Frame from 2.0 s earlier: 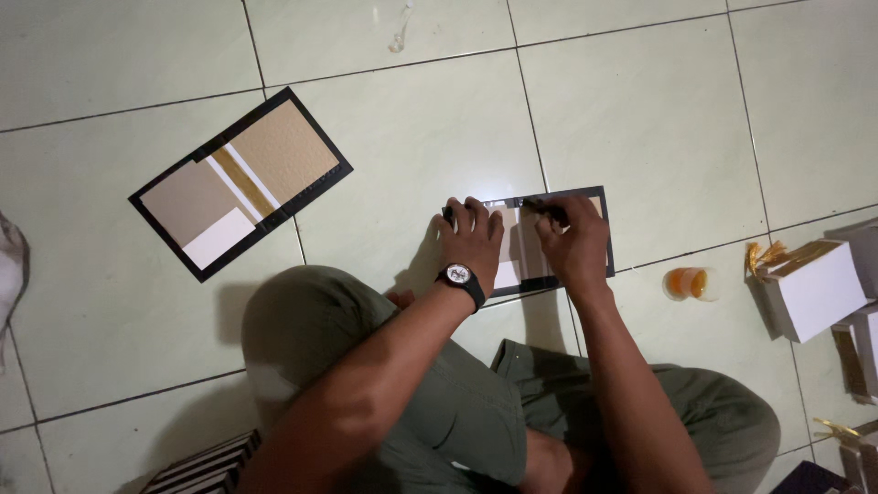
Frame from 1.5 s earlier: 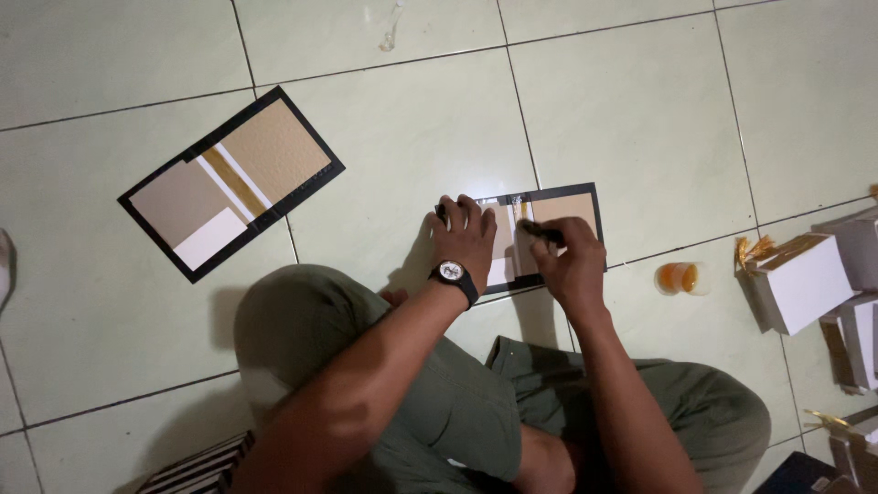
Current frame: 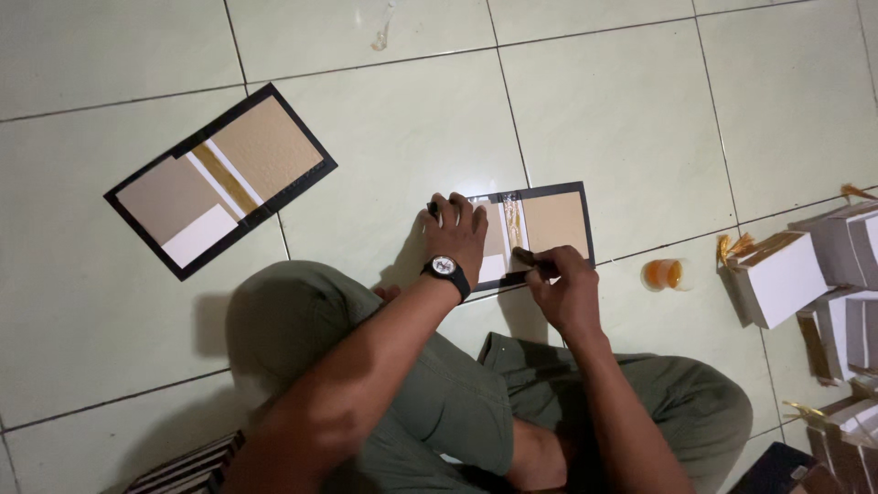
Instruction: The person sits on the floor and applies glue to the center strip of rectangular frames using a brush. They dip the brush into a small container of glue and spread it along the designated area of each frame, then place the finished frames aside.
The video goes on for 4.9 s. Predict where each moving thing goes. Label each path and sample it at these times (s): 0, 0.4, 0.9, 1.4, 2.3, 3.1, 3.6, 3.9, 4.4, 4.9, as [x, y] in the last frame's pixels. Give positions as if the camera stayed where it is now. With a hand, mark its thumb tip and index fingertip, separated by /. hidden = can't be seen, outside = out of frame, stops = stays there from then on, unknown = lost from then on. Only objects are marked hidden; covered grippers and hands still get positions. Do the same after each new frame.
black glue brush: [535, 262] [534, 273] [533, 269] [534, 288] [527, 203] [525, 212] [524, 226] [525, 231] [520, 203] [526, 204]
right hand: [533, 267]/[536, 256] [533, 281]/[537, 274] [533, 286]/[536, 277] [534, 301]/[538, 291] [530, 209]/[529, 198] [529, 222]/[528, 213] [528, 235]/[523, 227] [530, 242]/[525, 233] [528, 214]/[523, 207] [528, 216]/[528, 209]

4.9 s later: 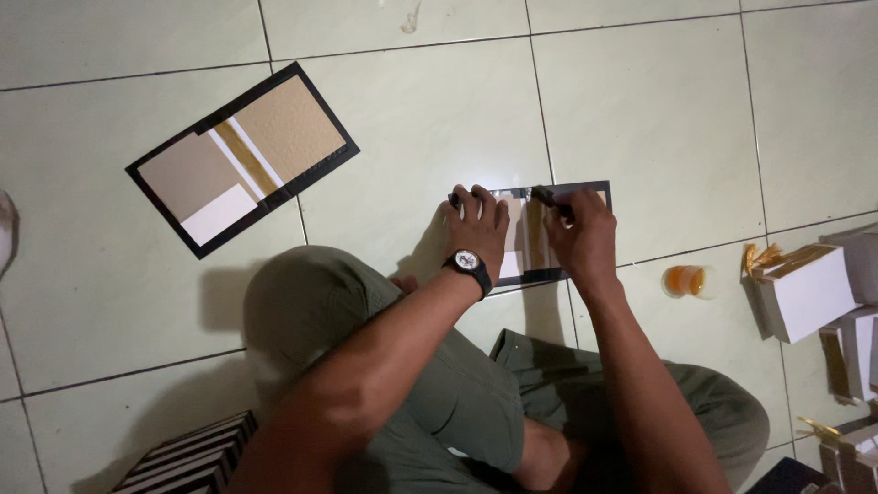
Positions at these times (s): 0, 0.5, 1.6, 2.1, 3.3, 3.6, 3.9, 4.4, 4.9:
black glue brush: [550, 202] [550, 208] [553, 242] [555, 247] [558, 287] [558, 291] [557, 285] [557, 286] [553, 293]
right hand: [552, 214]/[553, 207] [550, 221]/[555, 212] [553, 252]/[555, 242] [556, 259]/[557, 248] [560, 297]/[561, 286] [558, 301]/[560, 291] [558, 294]/[558, 286] [562, 299]/[563, 294] [553, 303]/[555, 296]

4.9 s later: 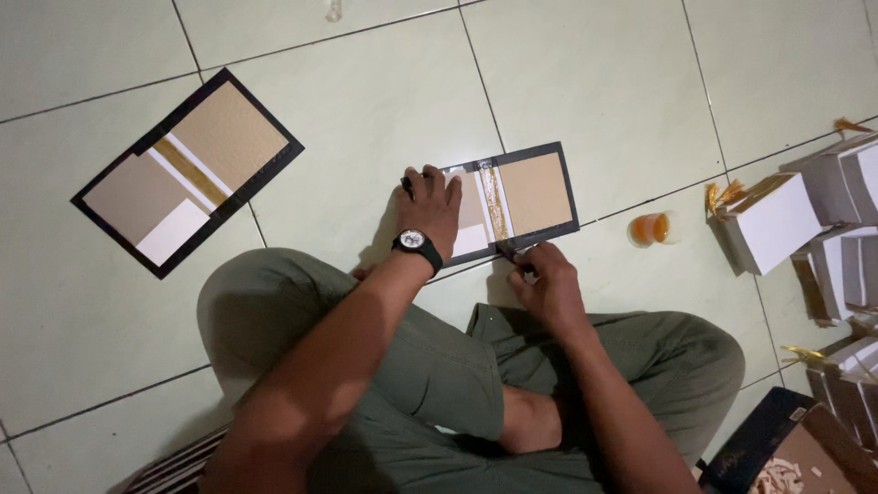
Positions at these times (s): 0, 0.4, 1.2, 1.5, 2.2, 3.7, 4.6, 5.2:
black glue brush: [516, 259] [519, 259] [622, 237] [695, 242] [693, 234] [701, 237] [613, 250] [524, 253]
left hand: [439, 224]/[453, 182] [435, 228]/[453, 181] [438, 222]/[455, 182] [434, 236]/[457, 180] [448, 244]/[455, 178] [451, 234]/[455, 176] stops
right hand: [518, 269]/[518, 262] [520, 271]/[523, 265] [639, 245]/[642, 236] [715, 241]/[721, 239] [709, 231]/[709, 233] [733, 236]/[722, 245] [621, 259]/[636, 245] [528, 261]/[527, 248]

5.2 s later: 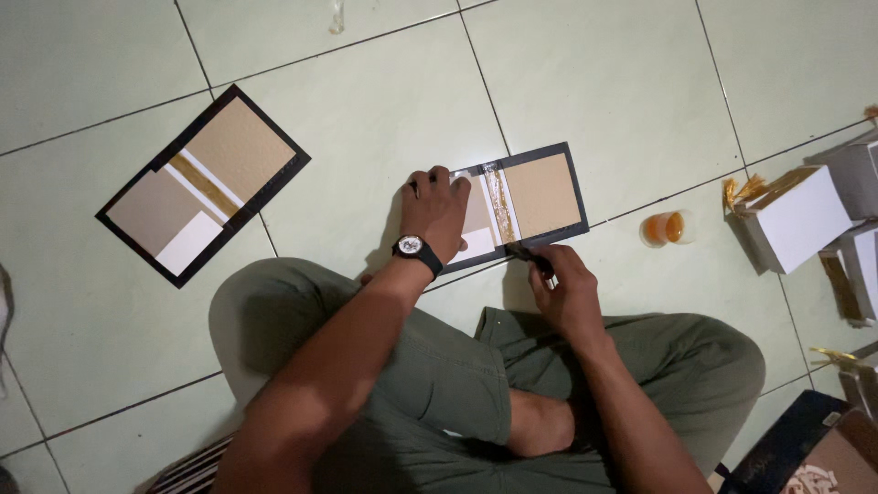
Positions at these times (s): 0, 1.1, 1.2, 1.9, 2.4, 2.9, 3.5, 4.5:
black glue brush: [530, 257] [531, 256] [529, 252] [532, 260] [527, 254] [524, 249] [516, 228] [503, 193]
left hand: [460, 243]/[456, 184] [460, 244]/[458, 184] [460, 243]/[457, 184] [461, 243]/[457, 184] [460, 243]/[457, 183] [459, 241]/[456, 183] [459, 243]/[456, 184] [448, 226]/[455, 185]
right hand: [534, 264]/[532, 251] [537, 262]/[534, 250] [536, 260]/[534, 249] [536, 265]/[537, 255] [530, 258]/[528, 248] [528, 256]/[525, 246] [517, 236]/[516, 224] [506, 200]/[502, 191]

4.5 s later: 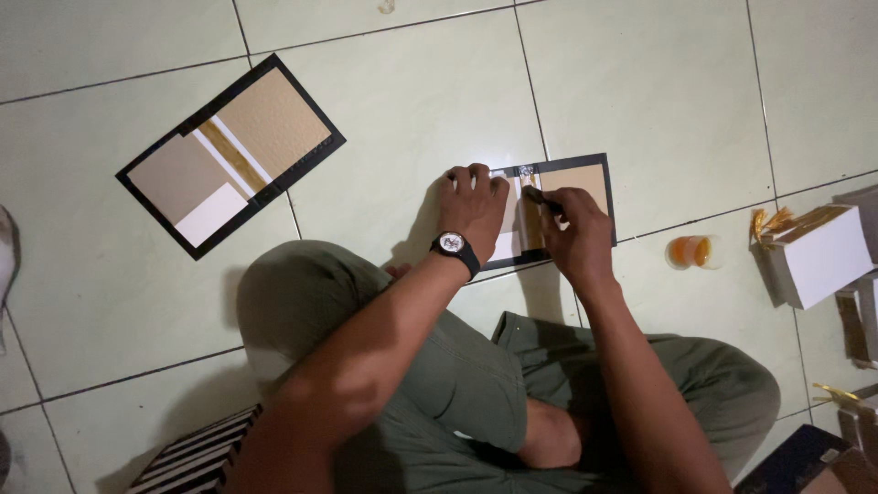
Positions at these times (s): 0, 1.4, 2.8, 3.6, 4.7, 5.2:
black glue brush: [542, 200] [555, 268] [579, 264] [605, 253] [575, 251] [576, 251]
black-edged cardboard frame: [531, 213] [523, 212] [520, 212] [453, 137] [319, 81] [319, 88]
left hand: [479, 227]/[491, 186] [489, 255]/[470, 177] [483, 246]/[468, 180] [388, 108]/[391, 108] [209, 71]/[242, 61] [206, 75]/[240, 62]
right hand: [544, 208]/[542, 198] [560, 277]/[560, 265] [583, 275]/[588, 268] [617, 272]/[622, 252] [589, 264]/[593, 246] [589, 265]/[592, 246]

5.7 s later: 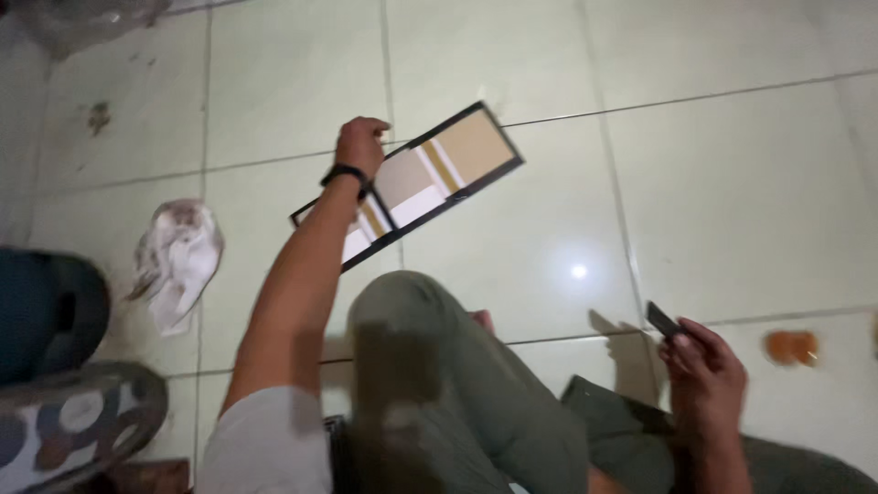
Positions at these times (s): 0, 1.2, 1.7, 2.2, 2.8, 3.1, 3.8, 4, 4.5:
black glue brush: [664, 324] [685, 322] [698, 327] [714, 328] [853, 348] [693, 310] [794, 335] [792, 327] [809, 336]
small stack of black-edged cardboard frames: hidden outside outside outside [579, 268] [577, 273] [639, 310] [638, 305] [614, 286]
left hand: [367, 141]/[389, 127] outside outside outside [534, 252]/[519, 234] [533, 262]/[503, 236] [690, 261]/[716, 256] [689, 330]/[713, 275] [573, 348]/[612, 290]
right hand: [673, 340]/[680, 323] [691, 340]/[700, 324] [704, 343]/[714, 326] [718, 345]/[725, 331] [851, 372]/[871, 361] [708, 324]/[717, 309] [805, 360]/[826, 346] [807, 352]/[823, 338] [821, 356]/[839, 347]

